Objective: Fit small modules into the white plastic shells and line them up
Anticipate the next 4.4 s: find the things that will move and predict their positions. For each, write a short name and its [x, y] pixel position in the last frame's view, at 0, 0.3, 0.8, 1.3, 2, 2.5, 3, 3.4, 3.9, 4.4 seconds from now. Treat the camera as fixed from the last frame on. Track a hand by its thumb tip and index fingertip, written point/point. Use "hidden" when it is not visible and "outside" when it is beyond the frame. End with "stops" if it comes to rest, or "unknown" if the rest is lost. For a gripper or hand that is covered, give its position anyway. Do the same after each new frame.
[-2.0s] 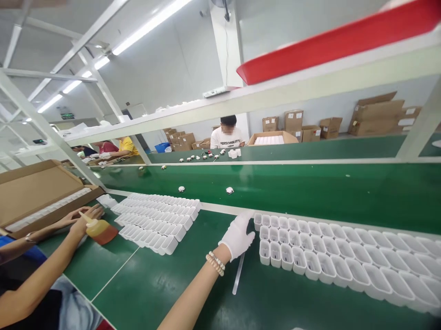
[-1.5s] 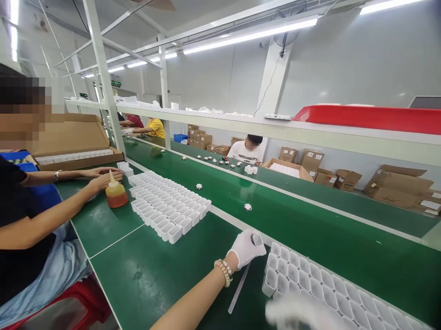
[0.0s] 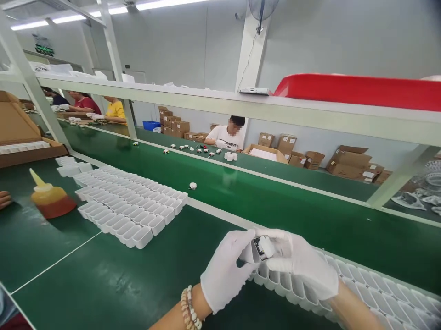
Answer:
white plastic shell: [251, 253] [251, 255] [251, 254] [251, 253] [250, 255] [249, 252] [250, 253] [263, 256] [266, 275] [269, 258]
small black and white module: [266, 247] [267, 251] [266, 252] [268, 253] [264, 254] [258, 250] [254, 253] [259, 254] hidden hidden
left hand: [249, 259]/[256, 233] [251, 261]/[256, 237] [248, 261]/[256, 238] [249, 261]/[255, 237] [250, 262]/[256, 239] [249, 260]/[253, 236] [246, 260]/[250, 240] [253, 265]/[252, 237] [264, 284]/[267, 264] [258, 276]/[257, 242]
right hand: [265, 262]/[254, 232] [270, 258]/[260, 237] [274, 261]/[259, 240] [275, 261]/[259, 241] [271, 266]/[258, 244] [264, 265]/[252, 239] [251, 272]/[243, 238] [256, 265]/[252, 241] [255, 267]/[253, 276] unknown

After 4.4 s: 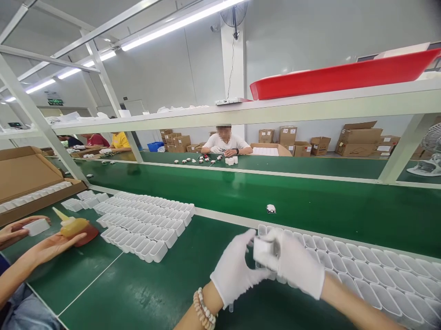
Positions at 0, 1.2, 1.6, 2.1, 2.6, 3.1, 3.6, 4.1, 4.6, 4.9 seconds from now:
white plastic shell: [263, 250] hidden hidden [329, 227] stops
white plastic shell: hidden [260, 263] [254, 256] [251, 259] [257, 261] [257, 261] [257, 261] [257, 262] stops
small black and white module: [271, 209] [286, 217] [277, 213] [257, 247] [247, 244] [247, 246] [248, 248] [247, 249] [247, 251] [249, 254]
left hand: [266, 270]/[261, 238] [264, 283]/[257, 269] [261, 266]/[254, 263] [262, 264]/[258, 252] [265, 272]/[264, 242] [267, 273]/[264, 243] [271, 275]/[264, 255] [272, 274]/[266, 258] [272, 275]/[267, 260] [272, 275]/[267, 265]

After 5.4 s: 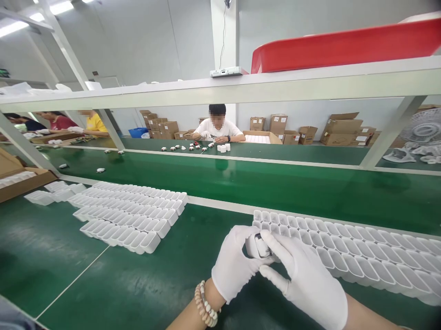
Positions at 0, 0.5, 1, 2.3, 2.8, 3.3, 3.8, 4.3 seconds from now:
white plastic shell: [255, 247] [255, 250] [258, 255] [264, 253] [261, 256] [268, 253] [264, 256] [266, 261]
small black and white module: [262, 246] [259, 250] [259, 254] hidden hidden hidden hidden [266, 264]
left hand: [272, 256]/[262, 236] [266, 254]/[260, 236] [268, 258]/[260, 237] [273, 266]/[263, 230] [287, 282]/[284, 259] [284, 280]/[275, 259] [268, 262]/[266, 228] [257, 254]/[264, 231]
right hand: [267, 263]/[260, 232] [258, 275]/[253, 239] [256, 287]/[252, 243] [268, 250]/[256, 242] [259, 269]/[252, 256] [267, 240]/[264, 258] [266, 268]/[254, 242] [271, 266]/[255, 256]

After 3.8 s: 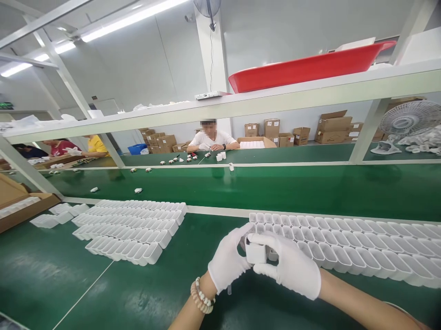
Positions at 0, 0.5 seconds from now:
left hand: [261, 259]/[257, 227] [250, 252]/[253, 229]
right hand: [258, 264]/[246, 241] [262, 262]/[246, 253]

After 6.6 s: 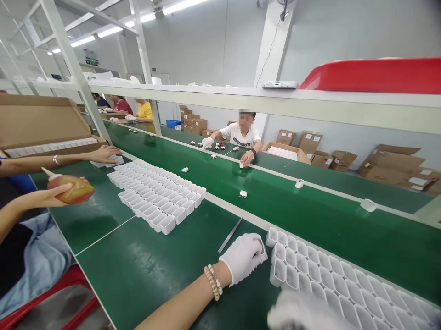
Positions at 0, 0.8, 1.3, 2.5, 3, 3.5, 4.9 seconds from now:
white plastic shell: [260, 252] [260, 245] [267, 247] [274, 263] [274, 263] [275, 266] [273, 259]
small black and white module: [243, 193] [252, 200] [286, 227] [294, 267] [293, 267] [291, 268] [281, 258]
left hand: [266, 255]/[260, 261] [266, 247]/[265, 249] [268, 255]/[273, 239] [272, 271]/[284, 245] [271, 270]/[284, 245] [272, 273]/[285, 247] [272, 266]/[273, 243]
right hand: [274, 306]/[270, 297] [252, 200]/[253, 197] [284, 237]/[282, 215] [291, 279]/[282, 257] unknown

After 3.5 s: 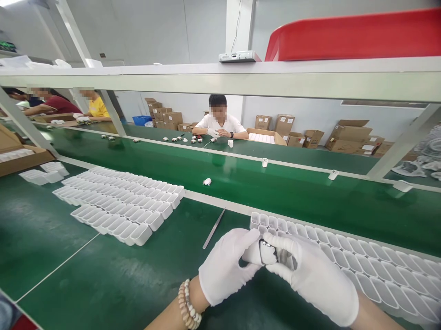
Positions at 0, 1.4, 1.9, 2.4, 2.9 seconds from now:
white plastic shell: [254, 253] [251, 247] [265, 257] [264, 268] [261, 269]
small black and white module: [267, 253] [257, 246] [272, 256] [268, 269] [265, 269]
left hand: [253, 260]/[262, 233] [252, 254]/[250, 231] [256, 264]/[260, 239] [253, 259]/[258, 236] [253, 261]/[268, 244]
right hand: [272, 257]/[265, 252] [257, 271]/[260, 232] [265, 262]/[261, 240] [269, 272]/[258, 249] [267, 271]/[252, 257]

